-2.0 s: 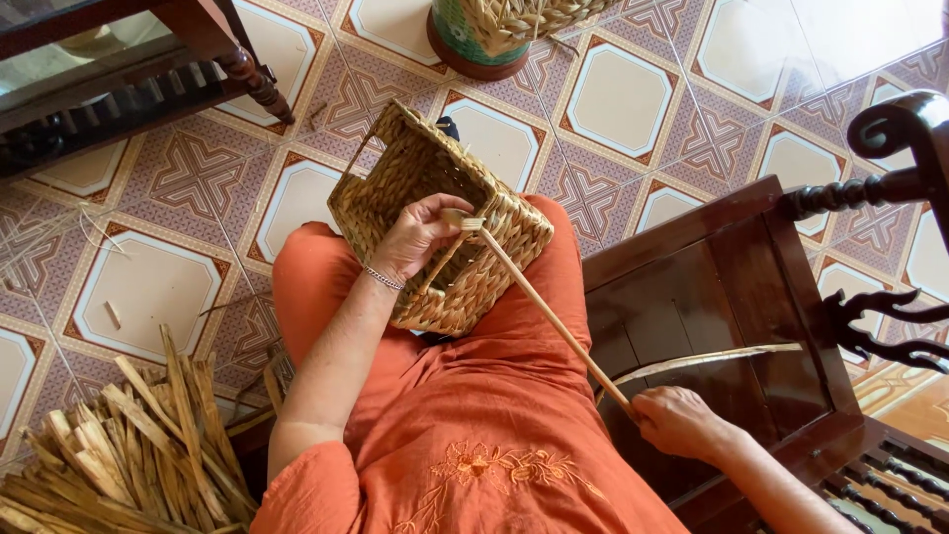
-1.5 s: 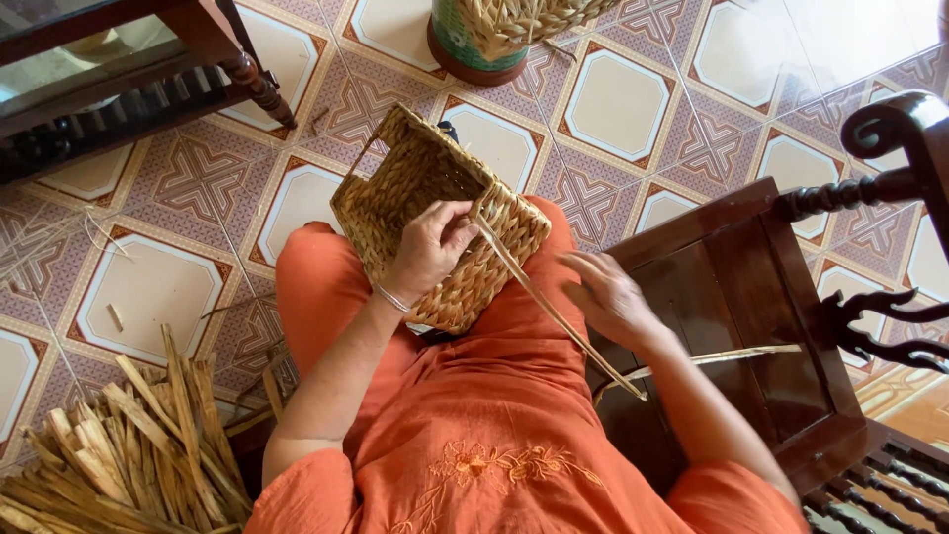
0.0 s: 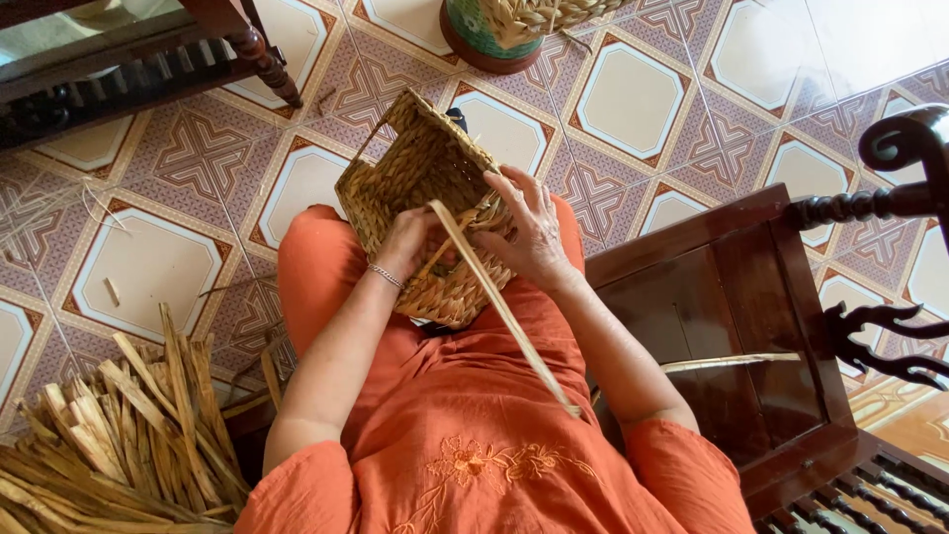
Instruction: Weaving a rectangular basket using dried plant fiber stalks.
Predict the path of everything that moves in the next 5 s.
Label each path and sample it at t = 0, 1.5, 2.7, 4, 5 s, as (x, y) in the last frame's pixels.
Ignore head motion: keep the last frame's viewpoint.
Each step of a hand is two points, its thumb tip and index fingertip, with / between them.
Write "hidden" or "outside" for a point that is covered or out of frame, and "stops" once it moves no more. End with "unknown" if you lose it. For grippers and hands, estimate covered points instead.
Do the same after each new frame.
dried fiber weaving strand: (501, 304) (506, 256) (535, 316) (504, 310) (400, 178)
left hand: (432, 212)/(447, 220) (463, 213)/(471, 206) (467, 213)/(477, 218) (471, 223)/(480, 214) (309, 138)/(341, 157)
right hand: (478, 236)/(492, 176) (518, 291)/(506, 277) (499, 254)/(500, 235) (487, 255)/(479, 234) (490, 238)/(490, 219)

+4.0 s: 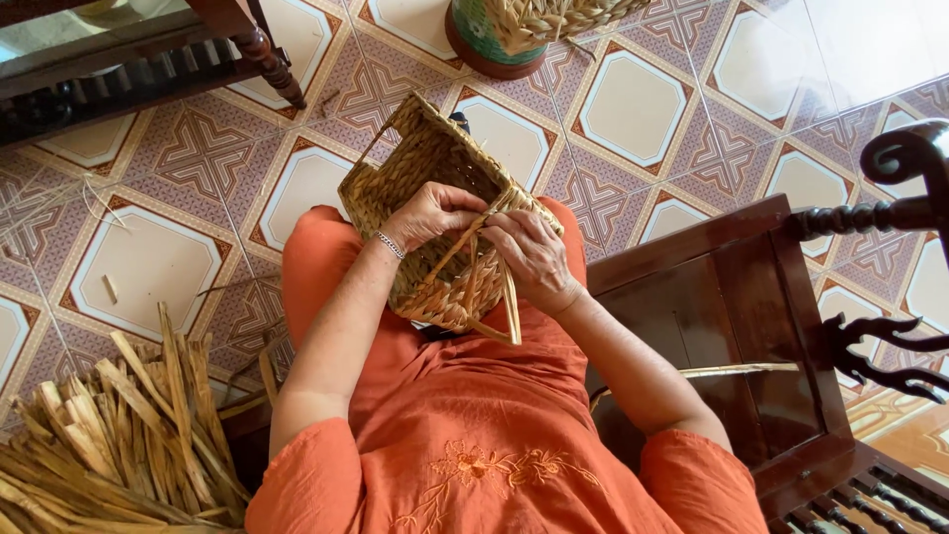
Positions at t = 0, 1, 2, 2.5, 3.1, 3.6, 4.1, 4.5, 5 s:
dried fiber weaving strand: (509, 304) (405, 171) (468, 152) (470, 123) (394, 113) (454, 175) (487, 202) (495, 198) (530, 208)
left hand: (476, 217)/(486, 208) (315, 128)/(346, 149) (468, 186)/(477, 198) (491, 177)/(486, 186) (340, 55)/(366, 40) (439, 175)/(456, 170) (483, 205)/(486, 205) (485, 207)/(489, 203) (501, 222)/(489, 182)
right hand: (494, 248)/(487, 227) (497, 232)/(497, 212) (465, 249)/(508, 171) (476, 233)/(511, 179) (509, 207)/(511, 186) (506, 208)/(508, 192) (508, 208)/(520, 197) (511, 209)/(516, 198) (538, 208)/(539, 209)

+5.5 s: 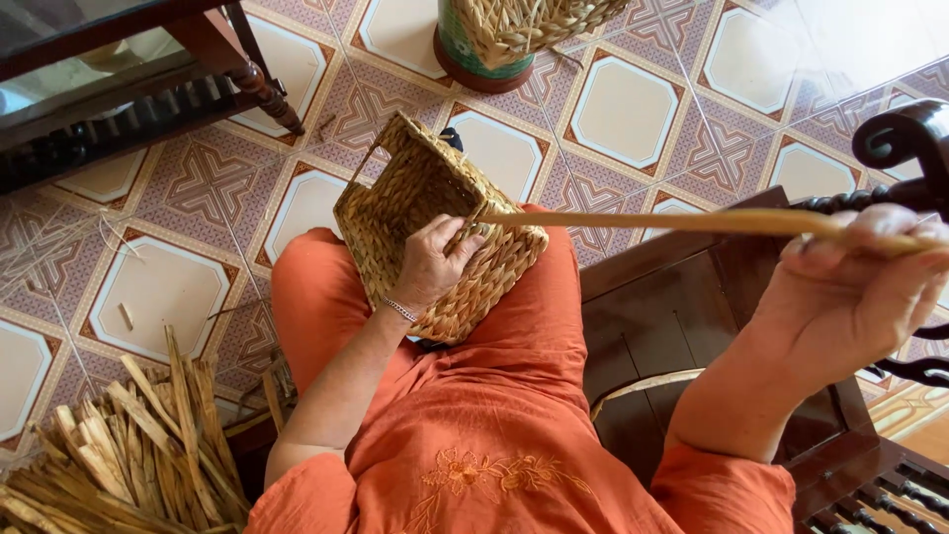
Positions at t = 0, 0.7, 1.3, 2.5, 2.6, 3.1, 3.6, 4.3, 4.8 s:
dried fiber weaving strand: (697, 221) (572, 294) (462, 269) (467, 280) (470, 282) (386, 222) (379, 244) (394, 255) (396, 254)
left hand: (482, 238)/(467, 224) (446, 285)/(439, 272) (436, 253)/(436, 250) (443, 248)/(447, 249) (432, 245)/(435, 247) (310, 207)/(289, 203) (447, 237)/(453, 231) (461, 218)/(460, 216) (471, 221)/(478, 223)
right hand: outside/(923, 254) (695, 223)/(695, 205) (466, 243)/(467, 242) (465, 246)/(458, 228) (475, 259)/(463, 235) (483, 272)/(470, 232) (474, 254)/(471, 234) (455, 114)/(450, 107) outside

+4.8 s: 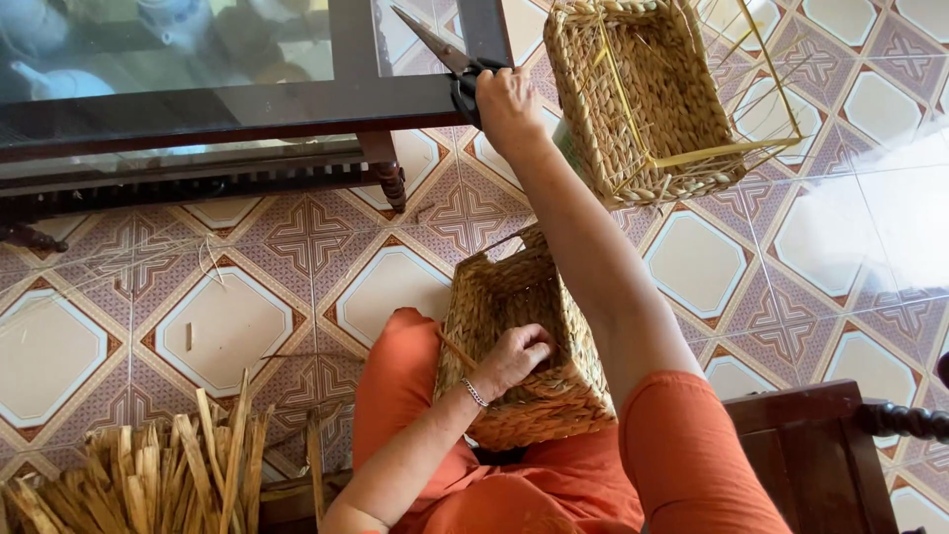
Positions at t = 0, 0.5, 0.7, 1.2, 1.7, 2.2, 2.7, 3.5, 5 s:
small woven basket with handle slots: (522, 341) (528, 329) (528, 335) (528, 337) (529, 340) (527, 334) (522, 329) (524, 320) (526, 368)
dried fiber weaving strand: (467, 359) (465, 341) (484, 351) (491, 354) (491, 345) (562, 352) (542, 312) (533, 305) (436, 341)
black-handled scissors: (461, 68) (584, 163) (643, 319) (640, 362) (628, 368) (576, 181) (452, 74) hidden hidden
left hand: (550, 348)/(554, 349) (547, 337)/(548, 332) (543, 334)/(540, 331) (544, 331)/(536, 331) (534, 328)/(527, 326) (588, 358)/(565, 342) (568, 337)/(566, 337) (559, 323)/(557, 321) (449, 328)/(450, 330)
right hand: (500, 108)/(497, 91) (595, 197)/(601, 150) (666, 353)/(655, 287) (672, 402)/(660, 334) (685, 391)/(696, 378) (589, 216)/(602, 173) (467, 106)/(478, 66) (572, 306)/(576, 271) (591, 296)/(595, 296)

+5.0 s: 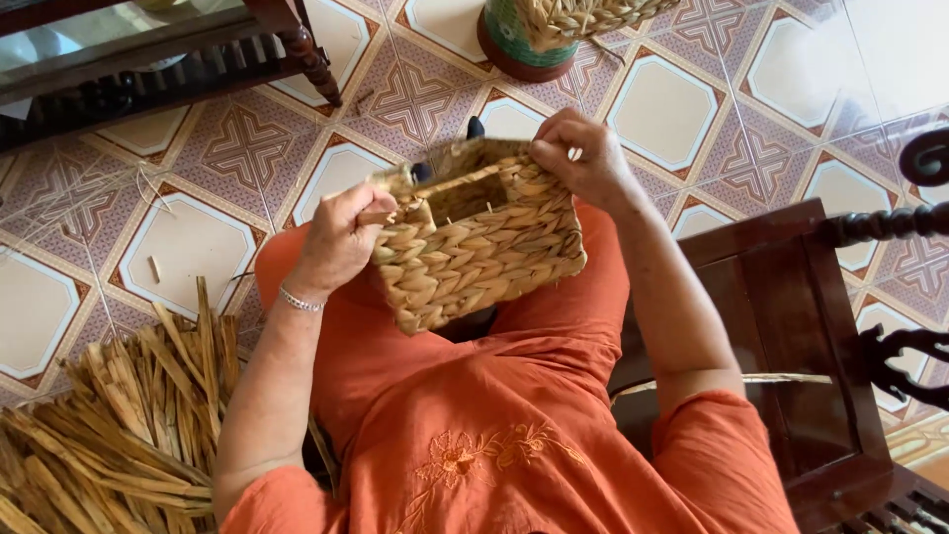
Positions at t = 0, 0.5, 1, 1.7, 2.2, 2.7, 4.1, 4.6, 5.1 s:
small woven basket with handle slots: (474, 234) (475, 259) (484, 266) (481, 277) (472, 279) (478, 262) (491, 269) stops
dried fiber weaving strand: (377, 217) (400, 216) (486, 238) (535, 215) (536, 225) (480, 194) (318, 197) (366, 187) (486, 222)
left hand: (388, 202)/(390, 204) (405, 218)/(405, 215) (458, 206)/(460, 199) (502, 235)/(502, 231) (497, 242)/(489, 233) (472, 234)/(475, 230) (313, 117)/(321, 107) (347, 142)/(353, 129) (497, 192)/(505, 185)
right hand: (533, 149)/(540, 151) (541, 230)/(551, 207) (512, 271)/(504, 238) (517, 279)/(520, 247) (524, 271)/(516, 243) (528, 260)/(524, 230) (489, 277)/(479, 258) (486, 277)/(477, 259) (513, 196)/(517, 188)

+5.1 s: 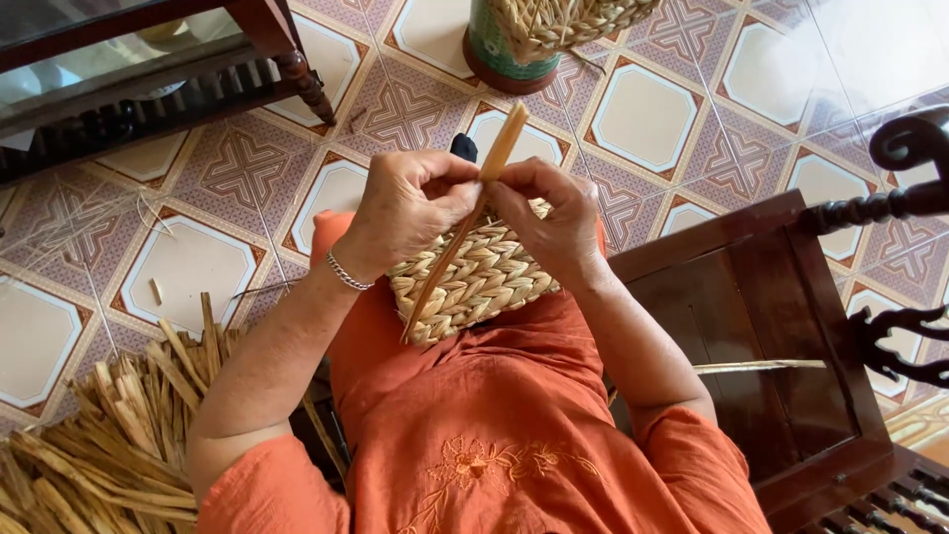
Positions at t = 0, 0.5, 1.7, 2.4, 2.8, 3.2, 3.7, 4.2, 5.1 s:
small woven basket with handle slots: (474, 267) (474, 267) (481, 255) (477, 257) (479, 255) (475, 252) (463, 259) (460, 256) (461, 250)
dried fiber weaving strand: (467, 220) (416, 88) (584, 223) (595, 239) (608, 265) (584, 286) (586, 275) (604, 273) (531, 263)
thin split fiber strip: hidden (673, 132) (710, 400) (710, 400) (710, 400) (710, 400) hidden hidden hidden
left hand: (475, 190)/(482, 183) (422, 109)/(424, 112) (469, 196)/(459, 185) (470, 257)/(472, 266) (505, 254)/(498, 234) (496, 239)/(500, 224) (478, 242)/(489, 234) (455, 223)/(478, 226) (483, 231)/(491, 229)
right hand: (490, 194)/(494, 186) (625, 173)/(615, 178) (590, 230)/(590, 225) (587, 215)/(586, 214) (576, 236)/(577, 232) (552, 251)/(543, 230) (517, 258)/(506, 236) (514, 270)/(494, 244) (513, 250)/(513, 244)

